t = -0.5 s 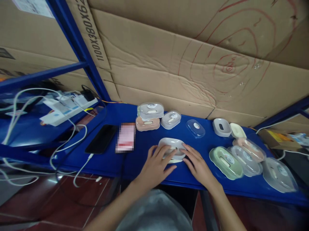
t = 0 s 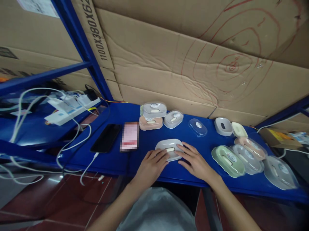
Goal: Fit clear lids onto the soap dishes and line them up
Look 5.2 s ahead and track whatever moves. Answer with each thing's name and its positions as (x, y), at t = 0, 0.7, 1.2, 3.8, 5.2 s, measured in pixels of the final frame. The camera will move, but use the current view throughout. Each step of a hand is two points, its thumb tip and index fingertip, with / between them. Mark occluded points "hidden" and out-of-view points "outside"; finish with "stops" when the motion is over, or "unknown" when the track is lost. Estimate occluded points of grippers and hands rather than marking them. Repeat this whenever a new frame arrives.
gray soap dish: (170, 149) (170, 149) (169, 149) (202, 122) (202, 122)
clear lid: (197, 127) (183, 136) (169, 146) (201, 121) (201, 121)
gray soap dish: (224, 126) (224, 126) (224, 126) (166, 146) (163, 141)
cream soap dish base: (239, 130) (239, 130) (239, 130) (230, 116) (171, 150)
left hand: (167, 161)/(171, 155) (162, 158)/(162, 142) (163, 158)/(159, 139) (160, 155)/(164, 150) (158, 150)/(158, 148)
right hand: (182, 160)/(175, 152) (188, 143)/(186, 134) (174, 158)/(165, 149) (231, 126)/(233, 126) (224, 121)/(226, 125)

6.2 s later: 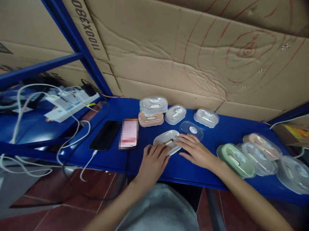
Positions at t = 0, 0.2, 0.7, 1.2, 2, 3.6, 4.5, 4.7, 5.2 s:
gray soap dish: (167, 141) (166, 139) (167, 140) (170, 144) (190, 126) stops
clear lid: (192, 130) (192, 130) (191, 126) (172, 142) (192, 123) (191, 126) stops
gray soap dish: (154, 105) (154, 105) (154, 105) (154, 105) (154, 105) (154, 105) (161, 107) (161, 106) (165, 109)
gray soap dish: (293, 174) (293, 174) (293, 174) (293, 174) (293, 174) (277, 160) (252, 135) (253, 138) (253, 138)
left hand: (167, 155)/(171, 149) (164, 151)/(170, 146) (162, 149)/(165, 145) (165, 153)/(160, 133) (163, 151)/(164, 138) (166, 155)/(171, 150) (158, 111)/(157, 98) (158, 111)/(158, 99) (158, 109)/(153, 95)
right hand: (182, 152)/(173, 142) (179, 147)/(170, 143) (191, 135)/(193, 124) (177, 154)/(171, 141) (201, 134)/(200, 126) (270, 158)/(285, 152) (249, 127)/(257, 117) (201, 117)/(200, 110) (179, 121)/(175, 106)

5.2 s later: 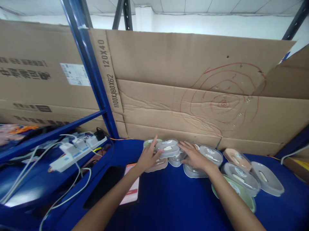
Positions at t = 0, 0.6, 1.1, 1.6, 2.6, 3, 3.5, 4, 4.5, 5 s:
gray soap dish: (168, 149) (173, 148) (173, 149) (170, 151) (170, 152) (166, 154) (162, 155) stops
cream soap dish base: hidden hidden hidden hidden hidden (170, 162) (173, 157) stops
clear lid: hidden hidden hidden (157, 161) (155, 161) (148, 157) (160, 168) (176, 196) stops
left hand: (162, 150)/(157, 137) (162, 156)/(162, 143) (166, 161)/(167, 146) (161, 162)/(163, 154) (151, 169)/(157, 152) (155, 155)/(156, 151) (160, 167)/(159, 154) (147, 148)/(149, 145) (146, 153)/(147, 143) (147, 149)/(148, 145)
right hand: (183, 161)/(177, 145) (178, 152)/(179, 150) (175, 147)/(179, 150) (174, 148)/(178, 150) (175, 152)/(174, 150) (177, 149)/(171, 147) (180, 159)/(176, 152) (183, 148)/(180, 149) (159, 173)/(156, 166) (162, 169)/(159, 164)

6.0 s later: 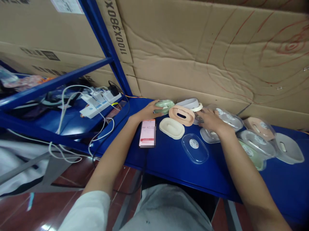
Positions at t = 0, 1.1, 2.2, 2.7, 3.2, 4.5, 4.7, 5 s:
gray soap dish: (210, 135) (210, 135) (210, 135) (210, 135) (207, 146) (206, 140) stops
clear lid: (210, 133) (210, 133) (210, 133) (214, 127) (208, 132) (224, 133) stops
clear lid: (195, 148) (195, 148) (195, 148) (195, 148) (191, 157) stops
left hand: (163, 114)/(163, 110) (165, 116)/(166, 109) (166, 109)/(170, 105) (178, 156)/(188, 149) (191, 174)/(192, 167) (188, 173)/(192, 167) stops
right hand: (199, 122)/(194, 113) (197, 127)/(190, 123) (227, 142)/(208, 129) (218, 131)/(214, 123) (217, 134)/(214, 134) (230, 124)/(225, 120) (239, 126)/(231, 123) (231, 128)/(232, 115)

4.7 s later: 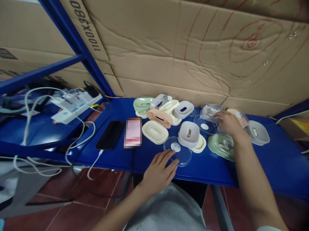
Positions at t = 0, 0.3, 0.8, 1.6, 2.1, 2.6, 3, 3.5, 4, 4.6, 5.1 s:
clear lid: (177, 151) (177, 151) (176, 151) (177, 151) (176, 149) (178, 150) (179, 149) (181, 140) (180, 136) stops
green soap dish: (223, 146) (223, 146) (223, 146) (223, 146) (223, 146) (233, 153) (219, 143) (203, 112) stops
clear lid: (225, 144) (225, 144) (225, 144) (225, 144) (225, 144) (234, 149) (235, 144) (226, 146) (219, 148) stops
gray soap dish: (236, 131) (236, 131) (236, 131) (236, 131) (236, 131) (236, 131) (236, 131) (236, 131) (235, 131) (233, 128) (225, 128)
left hand: (175, 166)/(178, 160) (175, 167)/(178, 161) (175, 167)/(178, 161) (174, 167)/(178, 160) (172, 164)/(176, 158) (174, 163)/(178, 156) (177, 163)/(180, 156) (180, 151)/(184, 144) (177, 155)/(181, 150) (178, 158)/(182, 153) (179, 158)/(181, 153)
right hand: (219, 118)/(213, 116) (213, 120)/(213, 109) (213, 118)/(210, 117) (212, 113)/(211, 114) (231, 137)/(230, 128) (227, 158)/(225, 149) (218, 152)/(215, 147) (212, 130)/(207, 121) (241, 134)/(241, 127) (236, 133)/(235, 130) (227, 127)/(229, 128)

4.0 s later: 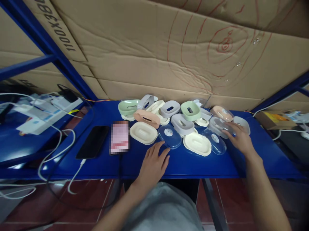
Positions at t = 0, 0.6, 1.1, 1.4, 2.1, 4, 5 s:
gray soap dish: (220, 126) (217, 124) (211, 124) (215, 115) hidden hidden hidden
pink soap dish: (222, 114) (222, 114) (222, 114) (222, 114) (222, 114) (227, 117) (232, 119)
gray soap dish: (242, 124) (242, 124) (242, 124) (242, 124) (244, 128) (188, 105) (188, 105)
right hand: (224, 129)/(224, 122) (220, 127)/(219, 125) (212, 124)/(214, 124) (219, 116)/(219, 114) (240, 129)/(243, 131) (232, 117)/(233, 113) (202, 108)/(202, 99)

